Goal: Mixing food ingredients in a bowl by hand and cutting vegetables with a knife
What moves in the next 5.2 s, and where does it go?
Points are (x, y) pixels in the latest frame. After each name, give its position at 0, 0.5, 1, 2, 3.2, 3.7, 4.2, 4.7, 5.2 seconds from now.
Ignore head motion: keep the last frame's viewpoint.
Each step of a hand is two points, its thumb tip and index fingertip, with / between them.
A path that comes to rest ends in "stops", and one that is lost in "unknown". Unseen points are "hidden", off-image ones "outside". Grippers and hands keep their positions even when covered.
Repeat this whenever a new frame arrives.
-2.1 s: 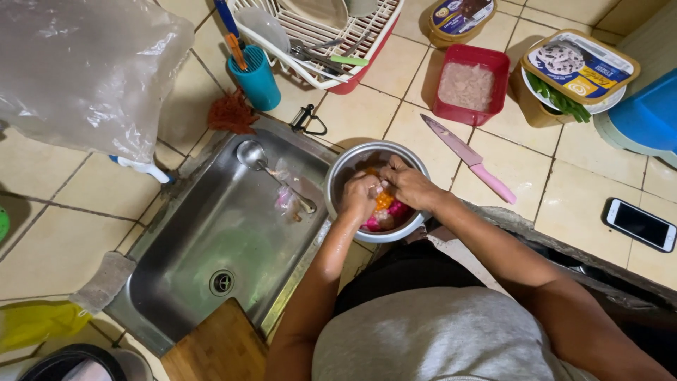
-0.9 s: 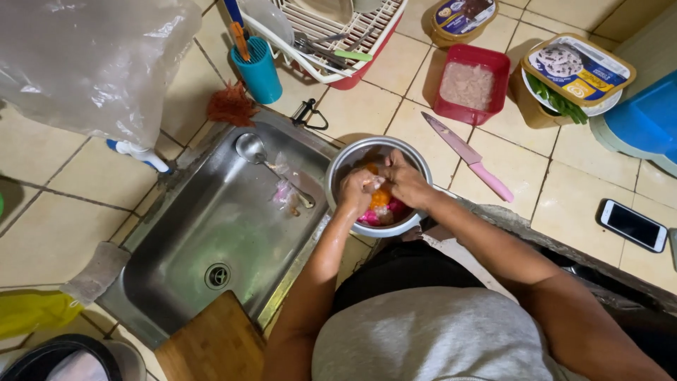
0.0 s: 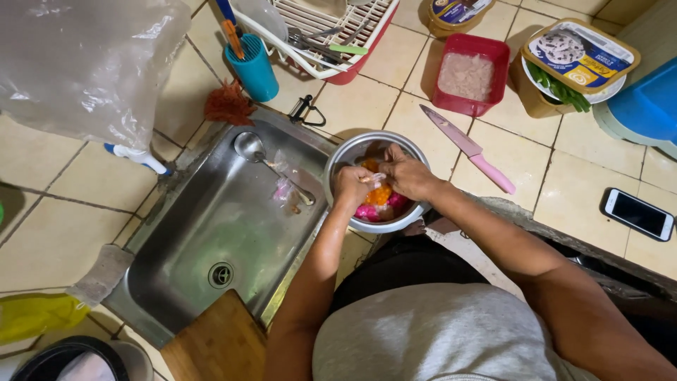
small clear plastic packet for orange pieces: (376, 179) (374, 182) (372, 180) (376, 177) (272, 226) outside hidden hidden hidden
crumpled empty plastic wrappers: (285, 186) (285, 186) (285, 186) (285, 186) (285, 186) (285, 186) (285, 186) (285, 186) (272, 167)
left hand: (375, 184)/(376, 177) (374, 187)/(375, 177) (375, 190)/(377, 177) (383, 182)/(382, 178) (266, 232)/(268, 223) outside outside (311, 223)/(300, 190) (287, 173)/(288, 165)
right hand: (385, 179)/(381, 177) (384, 180)/(382, 176) (379, 177)/(379, 176) (382, 177)/(378, 174) (406, 190)/(395, 181) (385, 169)/(387, 154) (409, 185)/(394, 181) (428, 199)/(418, 193) (435, 194)/(424, 191)

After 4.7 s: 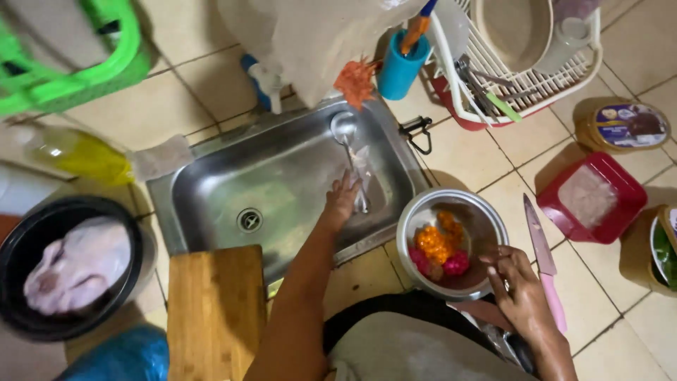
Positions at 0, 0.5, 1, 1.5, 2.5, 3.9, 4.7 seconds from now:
crumpled empty plastic wrappers: (361, 173) (356, 147) (353, 163) outside hidden hidden hidden
small clear plastic packet for pink pieces: (419, 260) (419, 260) (419, 260) (419, 260) (419, 260) (444, 233) (439, 240)
left hand: (352, 213)/(361, 180) (359, 158)/(365, 152) (356, 160)/(357, 151) outside (79, 379)/(69, 380) (451, 228)/(448, 219) (441, 241)/(445, 226)
right hand: (490, 272)/(482, 260) (496, 270)/(485, 261) (480, 265)/(468, 259) (456, 203)/(445, 199) (476, 231)/(470, 226) (458, 232)/(451, 225) (448, 247)/(453, 225)

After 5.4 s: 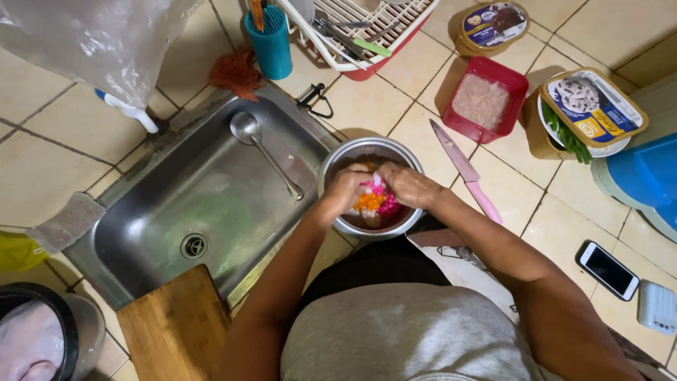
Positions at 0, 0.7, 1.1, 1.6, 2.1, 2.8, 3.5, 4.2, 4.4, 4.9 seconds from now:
small clear plastic packet for pink pieces: (374, 186) (371, 193) (373, 193) (376, 195) (373, 187) (372, 182) (373, 187) (362, 179) (312, 172) outside
left hand: (371, 195)/(374, 189) (370, 179)/(375, 182) (366, 187)/(371, 180) (367, 189)/(374, 187) (374, 187)/(372, 180) (382, 180)/(383, 172) (379, 185)/(377, 184) (369, 188)/(373, 183) (318, 173)/(315, 165) outside
right hand: (391, 189)/(382, 183) (388, 201)/(377, 182) (392, 205)/(386, 189) (388, 207)/(381, 186) (384, 195)/(382, 182) (379, 179)/(380, 181) (374, 181)/(380, 183) (382, 179)/(378, 179) (393, 199)/(400, 198) (386, 199)/(387, 182)

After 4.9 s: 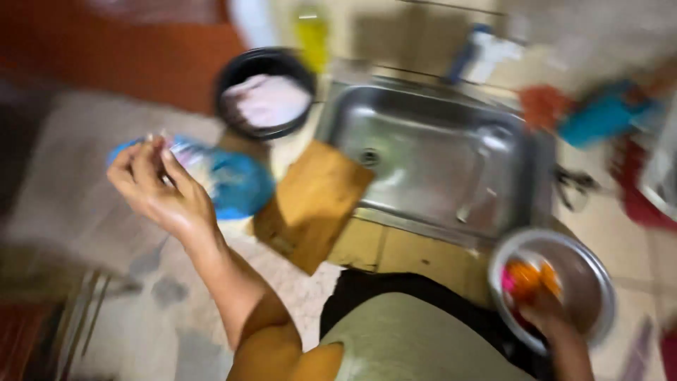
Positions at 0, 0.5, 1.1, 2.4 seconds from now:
round metal pot: (551, 291) (551, 291) (551, 291) (565, 273)
left hand: (162, 152)/(159, 141) (194, 170)/(177, 161) (505, 286)/(523, 282) (517, 276)/(544, 312)
right hand: (508, 294)/(522, 287) (549, 265)/(551, 249) (646, 332)/(627, 322) (563, 335)/(581, 332)

